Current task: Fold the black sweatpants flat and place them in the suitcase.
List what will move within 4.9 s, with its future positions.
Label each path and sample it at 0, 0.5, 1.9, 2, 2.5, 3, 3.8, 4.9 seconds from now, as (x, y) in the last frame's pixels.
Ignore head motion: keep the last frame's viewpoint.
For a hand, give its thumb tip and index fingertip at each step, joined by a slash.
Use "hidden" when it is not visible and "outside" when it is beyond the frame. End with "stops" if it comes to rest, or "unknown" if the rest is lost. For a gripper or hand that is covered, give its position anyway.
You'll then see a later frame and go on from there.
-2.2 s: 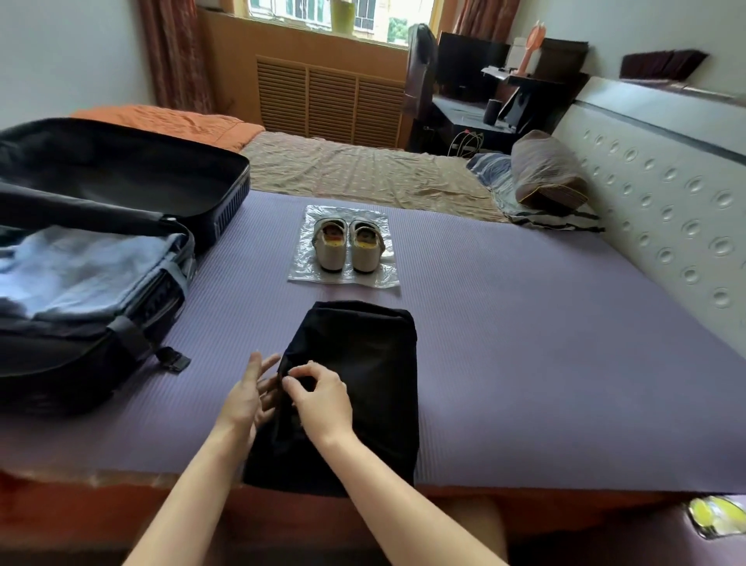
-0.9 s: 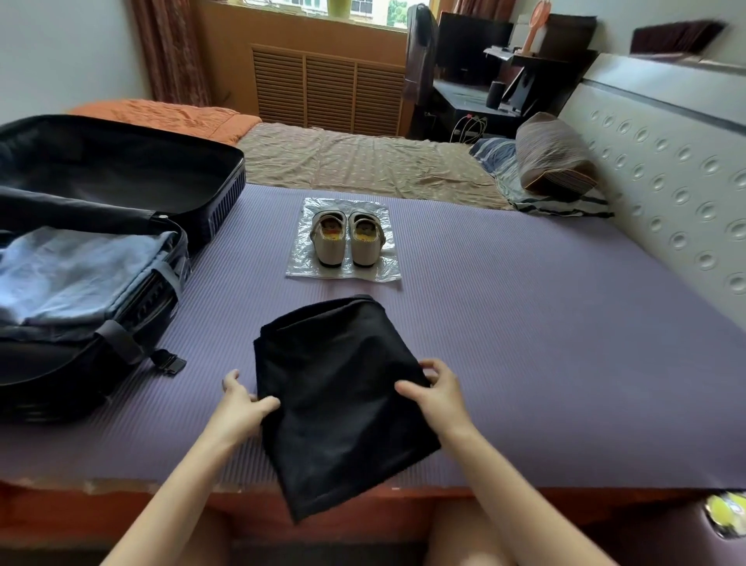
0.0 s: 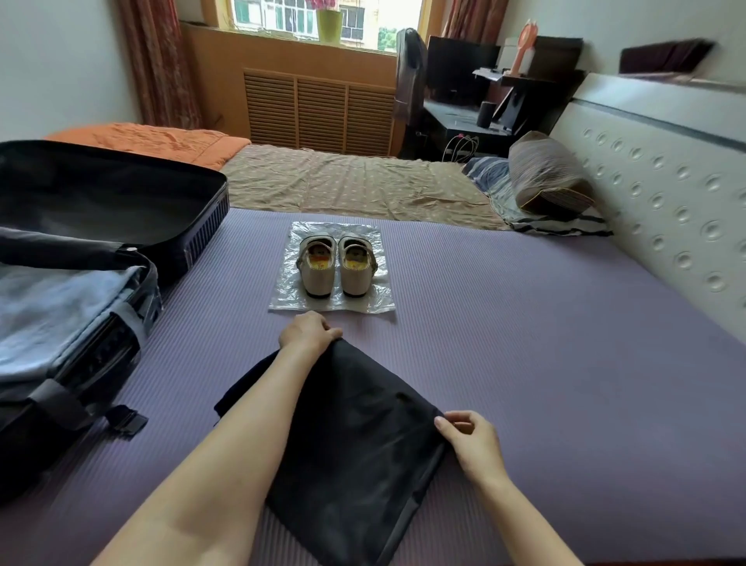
black sweatpants: (343, 441) (326, 443) (279, 397) (245, 373) (67, 309) (54, 360) (66, 370) (13, 355)
left hand: (342, 327)/(328, 329) (282, 328)/(269, 337) (178, 389)/(177, 344) (120, 358)/(119, 317) outside outside outside (318, 288)/(311, 252)
right hand: (436, 422)/(441, 420) (429, 403)/(445, 390) (290, 423)/(297, 382) (247, 395)/(254, 354) (6, 313)/(61, 267) outside/(67, 284) outside/(62, 291) (351, 288)/(362, 255)

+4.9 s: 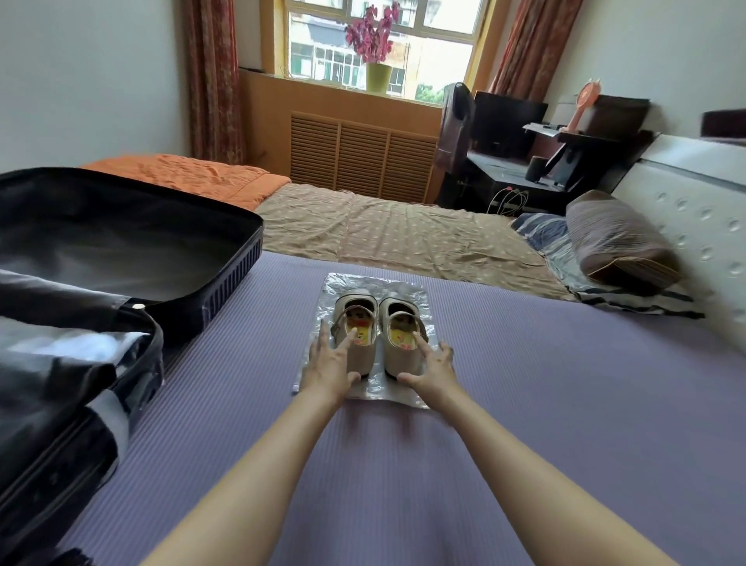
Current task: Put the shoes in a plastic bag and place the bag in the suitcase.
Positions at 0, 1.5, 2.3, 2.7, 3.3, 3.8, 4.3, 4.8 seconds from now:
cream strap shoe: (356, 334) outside outside outside outside outside outside outside
cream strap shoe: (401, 336) outside outside outside outside outside outside outside
clear plastic bag: (377, 335) (377, 335) (377, 335) (377, 335) (377, 335) (377, 335) (377, 335) (372, 398)
left hand: (357, 370)/(353, 321) outside outside outside (288, 537)/(301, 495) (294, 513)/(305, 476) (298, 508)/(301, 489) (299, 512)/(302, 495)
right hand: (398, 373)/(414, 330) outside outside outside outside outside outside outside

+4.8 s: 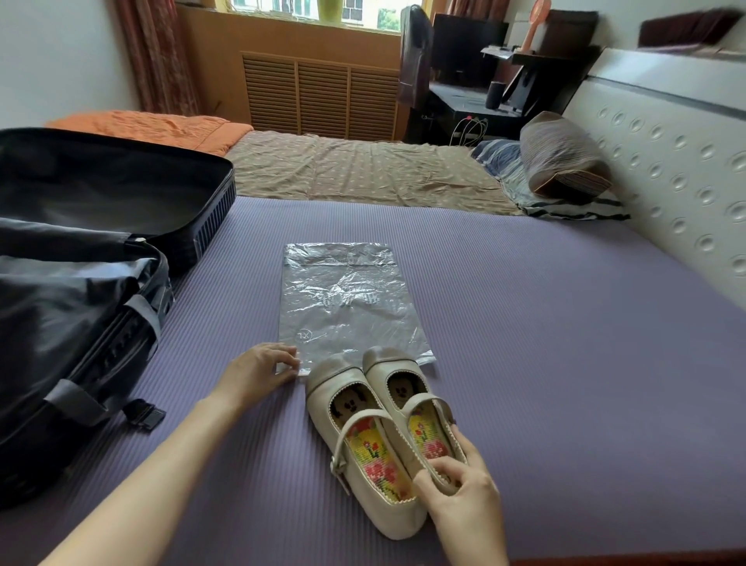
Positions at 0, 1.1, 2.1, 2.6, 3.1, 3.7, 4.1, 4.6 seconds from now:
cream strap shoe: (364, 446) (389, 461) (387, 461) (387, 461) (388, 482) (384, 445) (381, 434) (375, 430)
cream strap shoe: (417, 420) (438, 425) (436, 429) (435, 429) (439, 445) (435, 406) (431, 404) (425, 411)
left hand: (297, 370)/(298, 362) (302, 372)/(302, 369) (295, 381)/(313, 359) (303, 353)/(311, 338) (306, 360)/(320, 326) (298, 363)/(316, 329) (303, 373)/(325, 344) (297, 384)/(323, 360)
right hand: (408, 472)/(406, 474) (440, 489)/(442, 483) (435, 502)/(441, 500) (435, 501)/(441, 497) (452, 519)/(454, 520) (448, 469)/(447, 467) (438, 456)/(436, 448) (408, 478)/(432, 422)

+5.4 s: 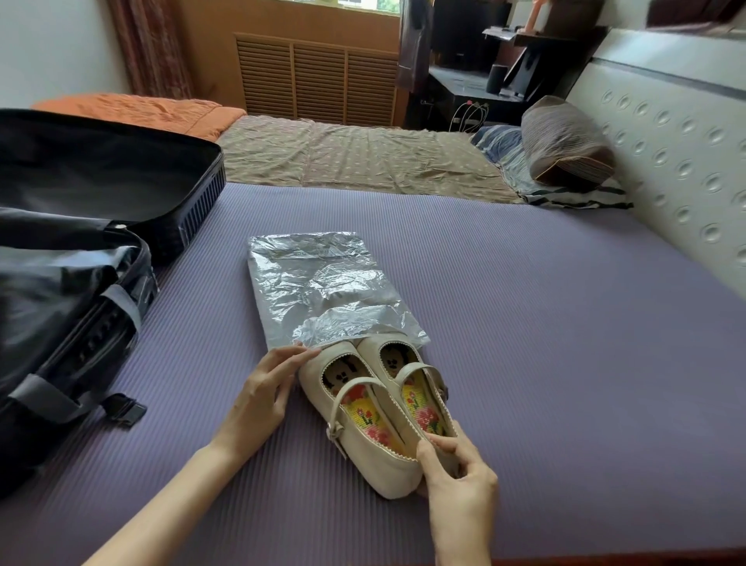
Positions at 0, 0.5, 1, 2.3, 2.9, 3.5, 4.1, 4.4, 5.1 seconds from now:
cream strap shoe: (360, 418) (350, 399) (352, 397) (338, 371) (342, 371) (335, 356) (323, 340) (315, 332) (312, 335)
cream strap shoe: (413, 394) (401, 376) (400, 376) (382, 351) (386, 346) (381, 341) (372, 328) (367, 326) (358, 312)
left hand: (292, 376)/(317, 345) (294, 382)/(309, 343) (311, 356)/(312, 351) (355, 309)/(356, 298) (379, 316)/(378, 313) (332, 351)/(322, 325) (287, 363)/(288, 319) (287, 369)/(282, 330) (285, 377)/(280, 353)
right hand: (413, 442)/(418, 431) (391, 420)/(399, 415) (394, 420)/(400, 411) (364, 384)/(370, 379) (367, 376)/(372, 368) (353, 371)/(377, 355) (345, 340)/(365, 338) (332, 370)/(382, 336) (358, 347)/(373, 334)

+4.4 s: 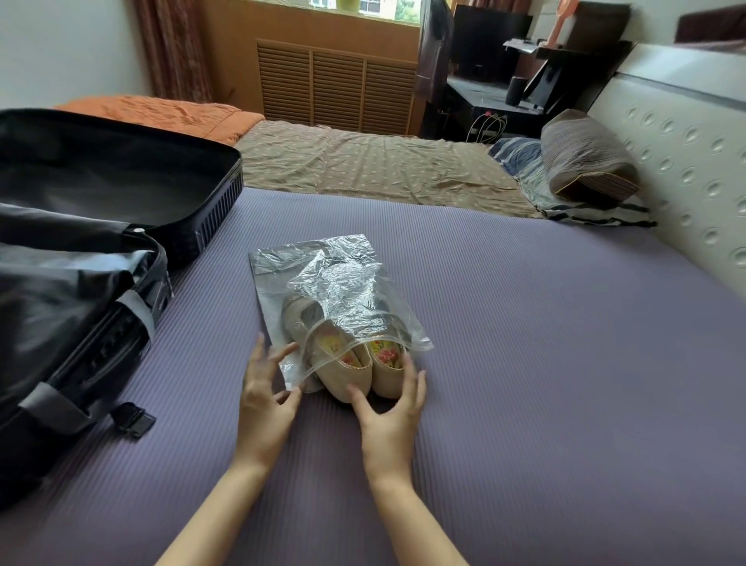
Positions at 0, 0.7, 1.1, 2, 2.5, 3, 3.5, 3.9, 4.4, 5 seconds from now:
cream strap shoe: (330, 347) (327, 349) (327, 349) (324, 351) (327, 379) stops
cream strap shoe: (384, 343) (374, 327) (374, 327) (371, 331) (380, 371) (380, 371) (382, 355) (389, 343) stops
clear plastic bag: (331, 303) (328, 304) (329, 304) (332, 306) (361, 329) stops
left hand: (300, 384)/(296, 344) (297, 393)/(293, 367) (298, 394)/(297, 369) (293, 391)/(291, 365) (275, 427)/(255, 393) (397, 467)/(375, 429) (398, 454)/(373, 408) (408, 444)/(384, 394) (337, 481)/(352, 457) (300, 404)/(287, 374)
right hand: (347, 389)/(399, 354) (373, 363)/(389, 351) (374, 359)/(388, 350) (418, 337)/(416, 346) (433, 400)/(431, 407) (422, 410)/(432, 385) (430, 404)/(429, 387) (440, 410)/(439, 392) (435, 415)/(445, 391) (312, 426)/(350, 408)

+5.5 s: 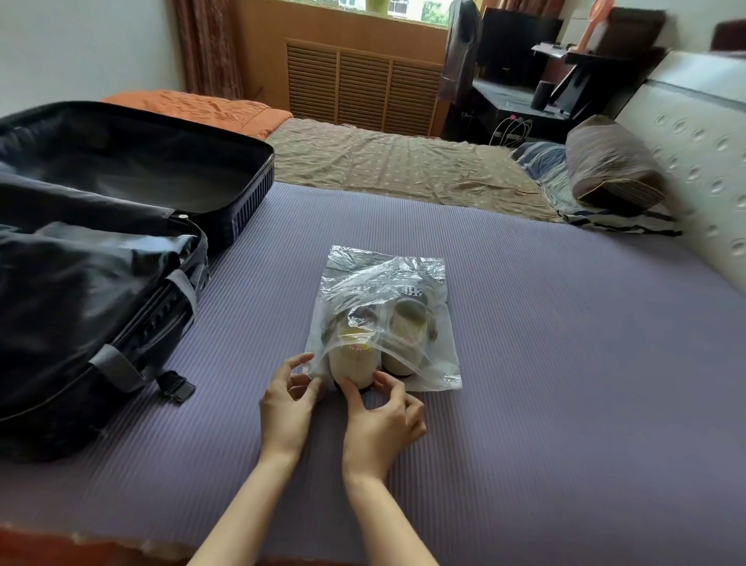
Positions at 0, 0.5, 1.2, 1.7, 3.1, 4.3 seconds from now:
cream strap shoe: (407, 328) (406, 326) (402, 312) (404, 309) (404, 322) (416, 322)
clear plastic bag: (384, 317) (384, 319) (383, 319) (384, 321) (388, 329) (397, 328)
left hand: (320, 382)/(314, 355) (317, 388)/(310, 366) (318, 388)/(310, 366) (314, 387)/(309, 364) (446, 423)/(441, 421) (325, 384)/(298, 378)
right hand: (337, 379)/(370, 374) (363, 383)/(398, 378) (387, 379)/(413, 353) (386, 415)/(384, 412) (440, 411)/(438, 405) (482, 405)/(479, 416)

